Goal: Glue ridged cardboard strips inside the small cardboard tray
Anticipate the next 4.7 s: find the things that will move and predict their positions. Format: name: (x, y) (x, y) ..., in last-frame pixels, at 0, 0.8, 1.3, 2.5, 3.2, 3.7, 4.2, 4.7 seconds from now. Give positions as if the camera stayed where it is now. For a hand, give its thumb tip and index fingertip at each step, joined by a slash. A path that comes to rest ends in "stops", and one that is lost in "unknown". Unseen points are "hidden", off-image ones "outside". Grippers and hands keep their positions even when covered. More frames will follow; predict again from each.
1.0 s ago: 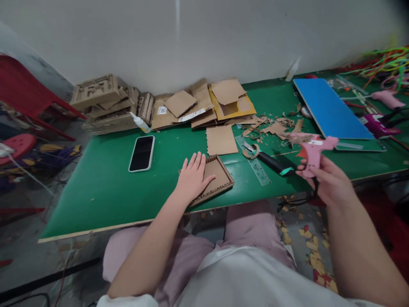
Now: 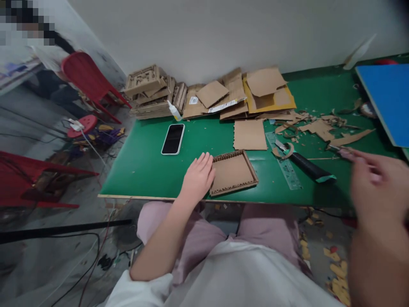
pink hot glue gun: (381, 169) (372, 169) stops
left hand: (215, 170)/(213, 157) (229, 175)/(217, 156) (235, 169)/(228, 150) (225, 174)/(220, 157) (202, 163)/(207, 154) (207, 170)/(210, 156) (226, 170)/(227, 153) (227, 171)/(227, 154)

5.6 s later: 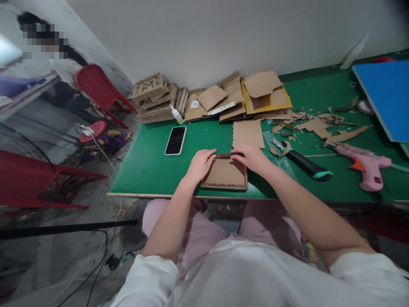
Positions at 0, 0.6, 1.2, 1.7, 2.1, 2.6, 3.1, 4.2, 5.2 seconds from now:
small cardboard tray: (224, 172) (224, 172) (224, 172) (225, 173) (225, 170) (226, 166) (231, 175) (237, 177) (240, 175)
left hand: (214, 155)/(217, 150) (215, 155)/(217, 152) (219, 159)/(221, 150) (223, 158)/(224, 157) (218, 155)/(218, 149) (210, 151)/(208, 147) (213, 163)/(213, 156) (216, 195)/(218, 183) (222, 188)/(232, 180)
right hand: (232, 156)/(230, 155) (231, 155)/(228, 156) (230, 158)/(227, 155) (230, 158)/(227, 157) (233, 155)/(229, 152) (236, 151)/(234, 141) (242, 158)/(239, 150) (263, 175)/(261, 146) (266, 176)/(256, 164)

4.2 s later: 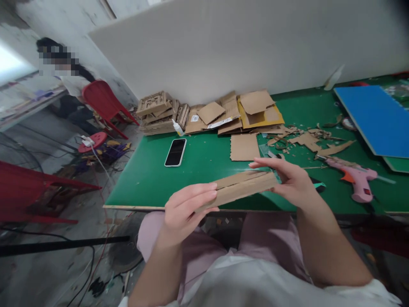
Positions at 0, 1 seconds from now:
left hand: (215, 206)/(217, 194) (221, 199)/(230, 191)
right hand: (259, 186)/(256, 160) (262, 188)/(252, 177)

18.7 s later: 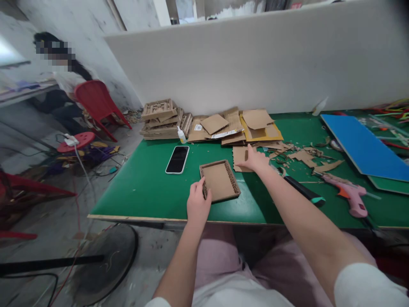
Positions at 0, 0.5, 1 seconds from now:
cardboard sheet with scalloped edge: (245, 159) (242, 157) (242, 142)
right hand: (236, 164)/(251, 145) (243, 154)/(257, 137) (248, 144)/(251, 133)

